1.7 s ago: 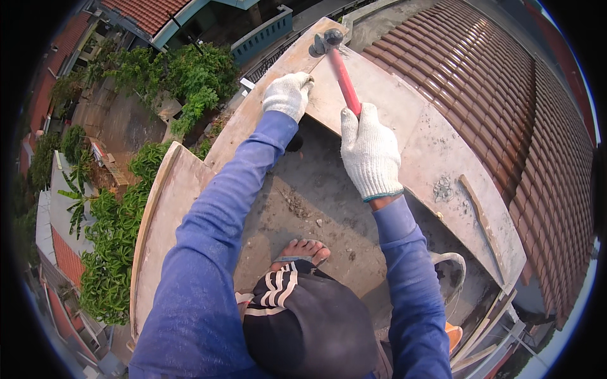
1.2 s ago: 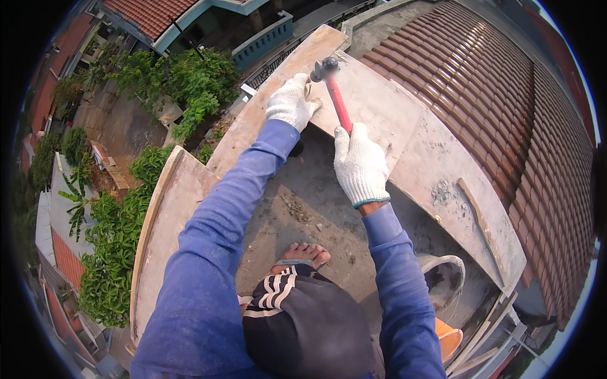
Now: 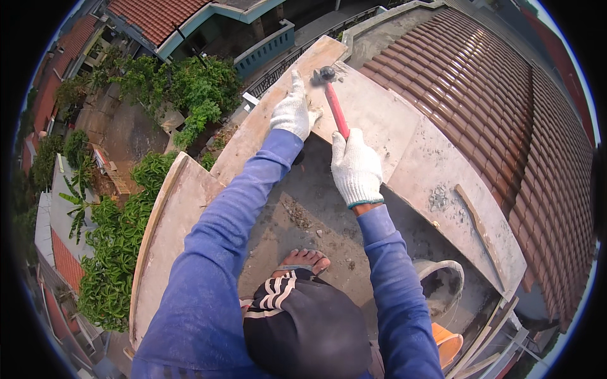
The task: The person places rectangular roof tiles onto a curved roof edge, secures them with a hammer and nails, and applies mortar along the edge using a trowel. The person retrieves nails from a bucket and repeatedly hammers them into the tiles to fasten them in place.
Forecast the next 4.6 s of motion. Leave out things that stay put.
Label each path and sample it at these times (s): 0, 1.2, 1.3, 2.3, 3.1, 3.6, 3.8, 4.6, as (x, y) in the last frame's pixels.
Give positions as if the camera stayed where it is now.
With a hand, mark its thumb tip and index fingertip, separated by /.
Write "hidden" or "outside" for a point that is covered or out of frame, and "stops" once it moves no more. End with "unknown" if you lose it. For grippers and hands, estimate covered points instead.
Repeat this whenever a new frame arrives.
red-handled hammer: (335, 107) (478, 327) (477, 329) outside stops
grey mortar bucket: (435, 290) (435, 290) (435, 290) (435, 290) (435, 290) (426, 279) (432, 288) (456, 362)
orange bucket with tools: (446, 345) (446, 345) (446, 345) (446, 345) (446, 345) (433, 360) (436, 363) (438, 374)
left hand: (316, 110)/(290, 70) (336, 138)/(335, 142) (340, 138)/(337, 140) (352, 142)/(339, 151) (418, 251)/(405, 237) (411, 233)/(401, 225) (417, 244)/(407, 234) (482, 318)/(472, 310)
right hand: (335, 137)/(348, 142) (464, 345)/(462, 343) (464, 348)/(463, 345) outside (348, 378)/(346, 378) (404, 373)/(404, 368) (404, 374)/(403, 369) outside

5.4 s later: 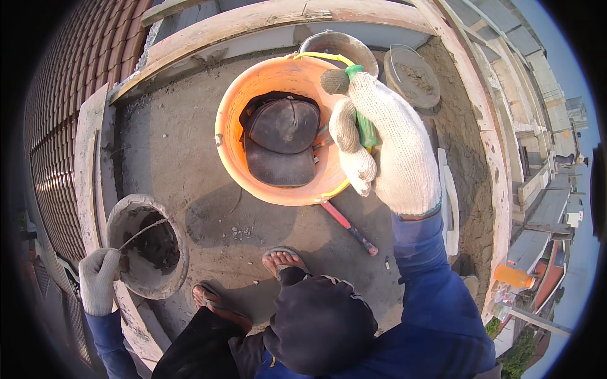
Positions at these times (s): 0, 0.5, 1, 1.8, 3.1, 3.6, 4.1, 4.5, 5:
grey mortar bucket: (147, 246) (225, 162) (224, 152) (167, 203) (160, 219) (157, 219) (162, 215) (161, 218) (161, 212)
orange bucket with tools: (286, 130) (403, 137) (384, 142) stops
wooden-handled trowel: (430, 199) (430, 199) (427, 200) (369, 231) (166, 234) (179, 217) (154, 236) (154, 203) (173, 190)
left hand: (111, 251)/(116, 258) (191, 148)/(192, 155) (194, 122)/(181, 119) (146, 198)/(142, 190) (129, 209)/(131, 199) (127, 208)/(128, 197) (135, 200)/(137, 189) (135, 199)/(138, 188) (135, 192)/(138, 182)
right hand: (370, 79)/(334, 88) (449, 127)/(442, 118) (428, 217)/(431, 208) (366, 268)/(369, 266) (185, 234)/(182, 224) (199, 218)/(208, 215) (174, 233)/(166, 223) (176, 214)/(183, 207) (194, 199)/(202, 185)

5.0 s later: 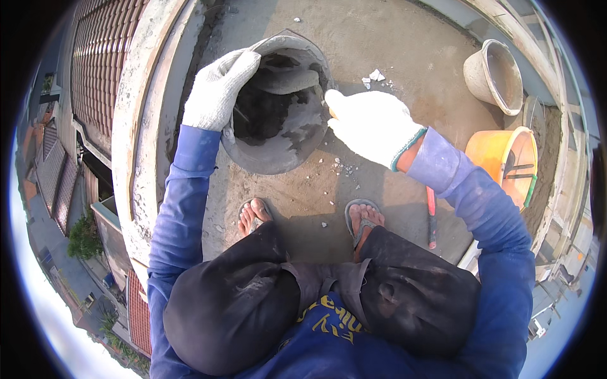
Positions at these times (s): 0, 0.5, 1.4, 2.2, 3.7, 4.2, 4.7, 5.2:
grey mortar bucket: (275, 102) (288, 111) (260, 117) (203, 211) (207, 232) (203, 208) (234, 117) (237, 111)
wooden-handled trowel: (296, 82) (328, 105) (262, 149) (219, 81) (202, 72) (226, 122) (282, 123) (254, 109)
left hand: (256, 59)/(257, 51) (287, 79)/(281, 67) (214, 108)/(210, 92) (162, 243)/(166, 226) (174, 258)/(178, 244) (164, 238)/(170, 223) (194, 118)/(188, 107) (191, 93)/(192, 84)
right hand: (333, 109)/(342, 98) (356, 120)/(365, 107) (295, 162)/(303, 146) (232, 108)/(238, 111) (204, 101)/(218, 89) (257, 146)/(262, 125) (326, 148)/(334, 129) (278, 129)/(296, 128)

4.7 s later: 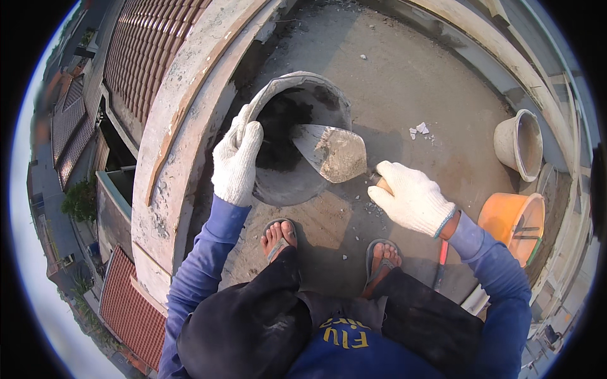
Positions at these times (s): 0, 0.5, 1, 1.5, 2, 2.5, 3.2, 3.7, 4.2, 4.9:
grey mortar bucket: (294, 137) (302, 133) (306, 137) (315, 131) (314, 130) (326, 131) (334, 141) (335, 137) (323, 135) (300, 132)
wooden-handled trowel: (340, 156) (311, 134) (287, 156) (316, 99) (319, 106) (382, 110) (381, 141) (347, 143) (322, 143) (286, 160)
left hand: (256, 127)/(247, 112) (260, 101)/(258, 91) (272, 101)/(271, 95) (284, 92)/(281, 86) (291, 96)/(287, 85) (326, 90)/(319, 80) (366, 98)/(353, 85) (353, 93)/(345, 85) (319, 96)/(317, 82) (257, 111)/(255, 100)
right hand: (376, 189)/(384, 173) (331, 160)/(343, 162) (314, 184)/(314, 180) (334, 135)/(334, 134) (338, 142)/(352, 159) (422, 120)/(418, 104) (410, 169)/(412, 156) (381, 167)/(391, 158) (353, 153)/(358, 143) (313, 183)/(318, 173)

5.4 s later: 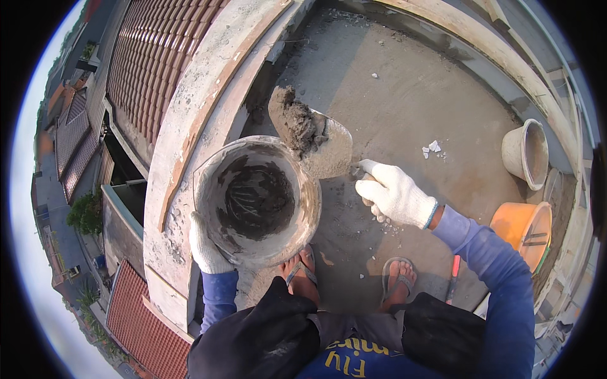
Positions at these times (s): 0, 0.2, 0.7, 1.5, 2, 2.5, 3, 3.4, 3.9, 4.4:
grey mortar bucket: (258, 202) (248, 227) (254, 236) (252, 228) stops
wooden-handled trowel: (324, 148) (315, 101) (268, 121) (299, 149) (283, 127) (283, 78) (258, 152) (259, 116) (291, 113) (281, 143)
left hand: (191, 213)/(209, 193) (188, 239)/(204, 219) (200, 251)/(210, 238) (324, 54)/(340, 30) (196, 66)/(166, 63) (188, 93)/(176, 96) (269, 63)/(277, 48) (246, 60)/(248, 47) (204, 93)/(202, 77) (208, 97)/(197, 89)
right hand: (358, 185)/(358, 185) (337, 136)/(342, 143) (284, 155)/(296, 144) (293, 160)/(304, 148) (292, 158)/(304, 148) (286, 101)/(292, 109) (277, 184)/(285, 178) (268, 149)/(279, 142) (295, 140)/(298, 145) (298, 174)/(303, 172)

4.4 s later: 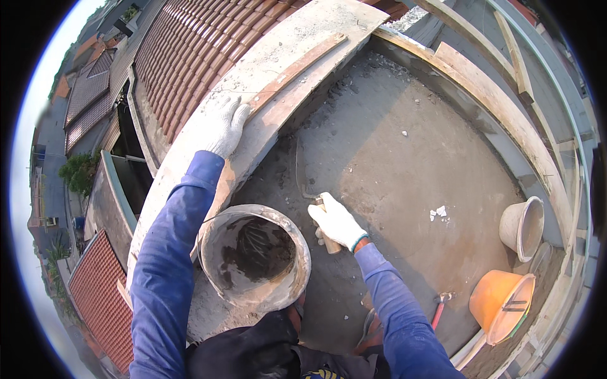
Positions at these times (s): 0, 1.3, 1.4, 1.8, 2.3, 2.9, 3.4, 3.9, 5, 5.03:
grey mortar bucket: (255, 258) (255, 258) (256, 255) (309, 243) (357, 217) (356, 215) (362, 219) (357, 216) (357, 230) (355, 231)
wooden-handled trowel: (302, 175) (331, 193) (342, 190) (386, 225) (344, 219) (348, 191) (330, 208) (352, 205) (332, 239) (327, 237)
left hand: (243, 109)/(233, 96) (186, 257)/(179, 250) (204, 273)/(205, 264) (271, 240)/(264, 202) (345, 209)/(347, 172) (360, 179)/(360, 166) (369, 182)/(368, 169) (370, 177)/(371, 166) (333, 204)/(338, 182) (328, 203)/(333, 181)
right hand: (311, 210)/(316, 209) (342, 226)/(339, 229) (360, 221)/(357, 226) (410, 277)/(419, 265) (375, 246)/(378, 239) (371, 228)/(371, 216) (362, 258)/(361, 250) (382, 235)/(381, 227) (369, 256)/(369, 241) (366, 256)/(366, 241)

